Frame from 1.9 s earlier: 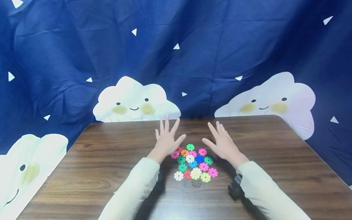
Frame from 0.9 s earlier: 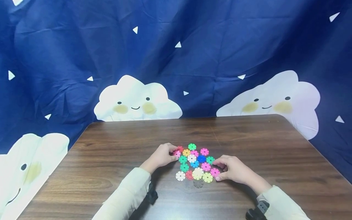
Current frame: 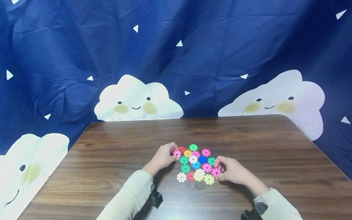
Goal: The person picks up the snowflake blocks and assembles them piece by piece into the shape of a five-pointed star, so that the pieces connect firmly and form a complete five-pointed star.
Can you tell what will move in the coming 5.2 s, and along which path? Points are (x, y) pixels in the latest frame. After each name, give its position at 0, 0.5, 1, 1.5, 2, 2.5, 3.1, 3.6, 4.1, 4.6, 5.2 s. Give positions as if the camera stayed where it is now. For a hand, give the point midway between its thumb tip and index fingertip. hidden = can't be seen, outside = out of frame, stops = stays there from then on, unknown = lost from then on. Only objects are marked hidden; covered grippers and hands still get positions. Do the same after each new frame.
light pink snowflake block: (177, 154) (178, 153) (180, 151) (185, 152) (190, 153) (191, 156) (192, 159) (191, 158) (188, 156) stops
hot pink snowflake block: (216, 172) (217, 168) (214, 165) (205, 154) (198, 154) (196, 155) (196, 156) (196, 155) (193, 152) (192, 149) (192, 149)
left hand: (183, 155) (183, 153) (186, 148) (189, 147) (194, 150) (196, 151) (197, 155) (196, 154) (192, 151) stops
right hand: (220, 174) (221, 168) (217, 163) (209, 153) (204, 152) (202, 154) (201, 156) (202, 153) (213, 148) (209, 151) (211, 153)

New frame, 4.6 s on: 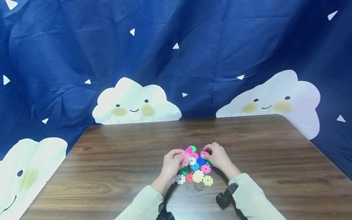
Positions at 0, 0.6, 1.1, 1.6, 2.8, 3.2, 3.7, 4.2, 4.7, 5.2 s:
light pink snowflake block: (186, 156) (187, 157) (189, 157) (191, 157) (193, 159) (196, 162) (230, 146) (242, 141) stops
hot pink snowflake block: (190, 150) (190, 150) (191, 152) (193, 151) (195, 155) (197, 156) (234, 142) (246, 138) stops
hot pink snowflake block: (204, 153) (205, 154) (207, 152) (202, 154) (198, 158) (202, 159) (236, 144) (249, 138) (250, 140) (251, 142)
left hand: (189, 153) (190, 153) (192, 153) (194, 154) (197, 158) (196, 160) (188, 168) (190, 177) (187, 180) (188, 179)
right hand: (207, 152) (209, 154) (209, 149) (206, 154) (202, 159) (207, 160) (240, 145) (253, 141) (253, 140) (232, 151)

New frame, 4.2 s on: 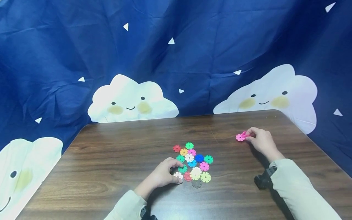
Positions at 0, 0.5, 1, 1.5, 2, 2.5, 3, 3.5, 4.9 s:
white snowflake block: (178, 177) (178, 176) (178, 176) (178, 176) (178, 176) (177, 173) (179, 166) (186, 160) (189, 162)
green snowflake block: (208, 159) (208, 159) (208, 159) (208, 159) (208, 159) (209, 157) (210, 154) (202, 156) (194, 162)
left hand: (187, 174) (184, 178) (185, 177) (185, 177) (185, 177) (184, 174) (185, 166) (190, 157) (194, 159)
right hand: (250, 137) (250, 137) (230, 147) (212, 158) (210, 160) (211, 159) (212, 155) (206, 155) (197, 162)

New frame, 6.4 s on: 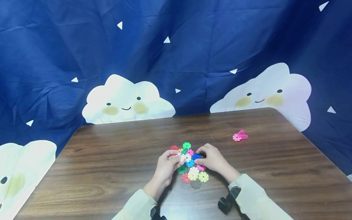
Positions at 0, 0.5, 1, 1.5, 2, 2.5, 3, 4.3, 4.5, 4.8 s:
white snowflake block: (181, 158) (182, 156) (182, 156) (184, 156) (185, 157) (187, 160) (190, 155) (244, 144) stops
green snowflake block: (184, 152) (185, 150) (184, 149) (186, 150) (188, 150) (191, 149) (193, 149) (248, 139) stops
dark blue snowflake block: (196, 158) (197, 156) (194, 153) (191, 154) (191, 155) (191, 156) (196, 153) (252, 142) stops
right hand: (200, 157) (200, 156) (198, 151) (195, 152) (195, 153) (195, 156) (200, 153) (255, 144) stops

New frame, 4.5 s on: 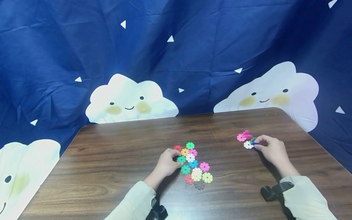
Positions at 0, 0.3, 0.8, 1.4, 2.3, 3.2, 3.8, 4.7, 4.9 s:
green snowflake block: (181, 159) (182, 159) (182, 160) (181, 159) (180, 158) (183, 154) (187, 155) (190, 157) (189, 157)
hot pink snowflake block: (205, 167) (205, 167) (205, 167) (204, 166) (205, 165) (199, 155) (194, 154) stops
left hand: (186, 160) (186, 160) (186, 160) (185, 160) (185, 159) (187, 152) (190, 151) (193, 153) (194, 153)
right hand: (259, 144) (259, 143) (231, 145) (207, 164) (207, 167) (202, 157) (199, 154) stops

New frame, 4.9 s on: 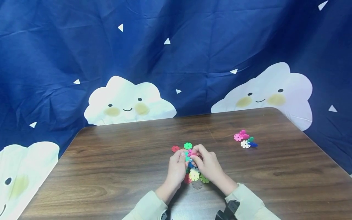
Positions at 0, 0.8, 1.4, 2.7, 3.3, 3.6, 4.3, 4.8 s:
yellow-green snowflake block: (205, 178) (205, 178) (205, 178) (204, 166) (200, 156) (198, 155) (196, 156) (194, 157)
left hand: (191, 153) (187, 153) (184, 153) (186, 152) (188, 154) (190, 154) stops
right hand: (196, 155) (198, 158) (206, 180) (204, 169) (201, 157) (200, 156) (198, 157) (198, 159)

